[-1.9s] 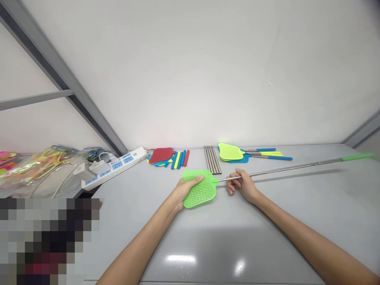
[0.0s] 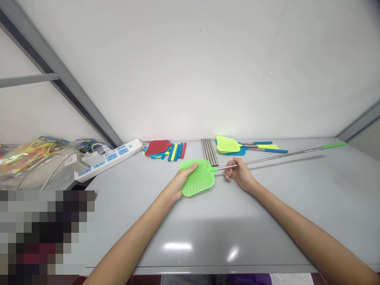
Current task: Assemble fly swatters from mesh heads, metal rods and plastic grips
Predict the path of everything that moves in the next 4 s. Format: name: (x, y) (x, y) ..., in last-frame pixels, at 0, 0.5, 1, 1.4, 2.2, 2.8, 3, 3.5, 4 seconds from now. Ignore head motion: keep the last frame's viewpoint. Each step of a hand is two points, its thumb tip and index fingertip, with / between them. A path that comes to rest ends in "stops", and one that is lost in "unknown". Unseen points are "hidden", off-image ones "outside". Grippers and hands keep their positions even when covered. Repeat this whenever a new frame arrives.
green fly swatter with telescopic metal rod: (256, 162) (257, 161) (257, 161) (257, 161) (257, 161) (260, 157) (260, 155) (265, 161) (258, 162)
left hand: (198, 164)/(204, 164) (195, 163)/(202, 163) (196, 164)/(203, 163) (197, 164)/(204, 163) (196, 164)/(202, 165) (201, 167)/(207, 165) (201, 167)/(207, 165) (209, 179)/(210, 180) (209, 184)/(209, 185)
right hand: (233, 158)/(233, 172) (232, 158)/(233, 172) (232, 158)/(233, 171) (233, 158)/(233, 170) (232, 158)/(233, 170) (235, 156)/(236, 165) (250, 149)/(252, 155) (264, 147)/(272, 158) (257, 149)/(265, 161)

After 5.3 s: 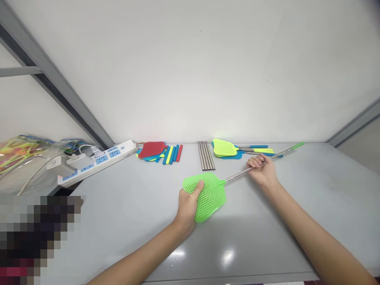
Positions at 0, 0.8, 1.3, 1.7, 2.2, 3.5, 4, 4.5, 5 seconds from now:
green fly swatter with telescopic metal rod: (252, 168) (244, 171) (241, 173) (241, 172) (242, 173) (235, 174) stops
left hand: (204, 182)/(206, 183) (192, 169)/(194, 170) (189, 167)/(191, 169) (186, 165)/(187, 168) (183, 165)/(181, 162) (198, 179)/(201, 181) (199, 180)/(202, 180) (198, 181)/(200, 182) (200, 183)/(200, 186)
right hand: (259, 154)/(264, 161) (265, 161)/(268, 169) (260, 164)/(265, 172) (259, 165)/(263, 171) (259, 164)/(264, 171) (252, 166)/(255, 171) (251, 166)/(254, 170) stops

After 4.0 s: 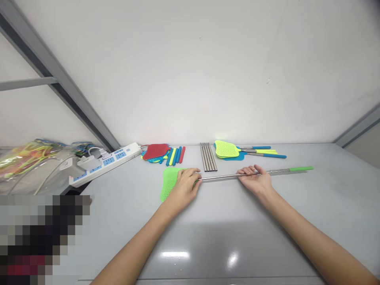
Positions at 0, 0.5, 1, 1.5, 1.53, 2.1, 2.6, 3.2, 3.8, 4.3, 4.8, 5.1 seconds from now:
left hand: (200, 180)/(203, 180) (200, 181)/(202, 183) (201, 183)/(202, 187) (206, 188)/(206, 194) (206, 188)/(206, 194) (204, 191)/(204, 199) (202, 192)/(203, 199) (201, 191)/(203, 198) (200, 189)/(201, 195) (200, 188)/(201, 195) (204, 183)/(200, 192) (207, 184)/(201, 193)
right hand: (253, 167)/(256, 171) (253, 166)/(255, 171) (251, 165)/(255, 171) (251, 161)/(257, 168) (252, 161)/(257, 168) (251, 163)/(258, 173) (249, 165)/(253, 177) (247, 165)/(252, 178) (245, 166)/(248, 179) (243, 167)/(245, 180) (240, 164)/(243, 172) (242, 164)/(244, 167)

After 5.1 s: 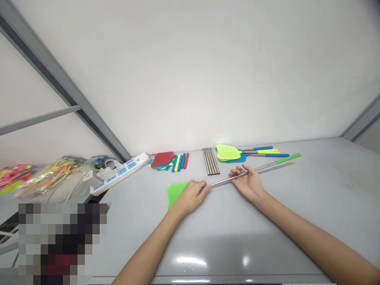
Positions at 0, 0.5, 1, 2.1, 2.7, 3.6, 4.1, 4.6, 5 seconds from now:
left hand: (210, 187)/(204, 195) (212, 188)/(208, 195) (211, 189)/(207, 196) (213, 197)/(207, 205) (212, 197)/(207, 205) (212, 196)/(205, 204) (212, 196)/(206, 204) (212, 195)/(206, 204) (215, 195)/(208, 205)
right hand: (243, 166)/(244, 168) (247, 165)/(248, 168) (251, 162)/(256, 165) (265, 158)/(270, 163) (264, 159)/(268, 167) (261, 160)/(265, 168) (259, 162)/(264, 170) (258, 162)/(262, 170) (259, 161)/(264, 168)

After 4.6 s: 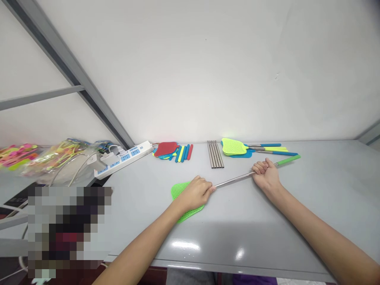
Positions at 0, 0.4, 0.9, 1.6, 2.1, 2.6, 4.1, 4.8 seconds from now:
left hand: (215, 187)/(208, 196) (219, 188)/(210, 197) (216, 186)/(214, 188) (208, 179)/(212, 173) (208, 180)/(210, 175) (211, 182)/(212, 184) (210, 184)/(208, 192) (211, 184)/(209, 192)
right hand: (265, 159)/(268, 167) (266, 157)/(271, 165) (270, 156)/(276, 163) (274, 156)/(280, 163) (273, 157)/(279, 163) (268, 156)/(274, 162) (266, 156)/(271, 167) (261, 159)/(266, 169)

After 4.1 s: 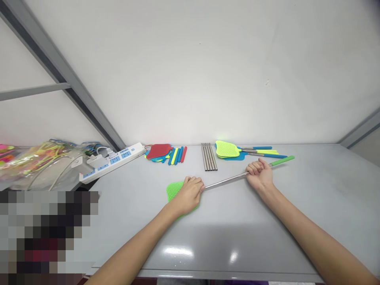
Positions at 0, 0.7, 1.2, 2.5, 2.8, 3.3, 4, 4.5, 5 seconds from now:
green fly swatter with telescopic metal rod: (232, 178) (230, 180) (232, 177) (225, 178) (223, 177) (222, 177) (223, 177) (226, 179) (227, 183)
right hand: (258, 159)/(263, 169) (253, 161)/(258, 172) (254, 155)/(259, 165) (250, 159)/(255, 166) (250, 160)/(254, 167) (249, 160)/(255, 167) (253, 160)/(257, 165) (254, 160)/(258, 167) (254, 162)/(260, 171)

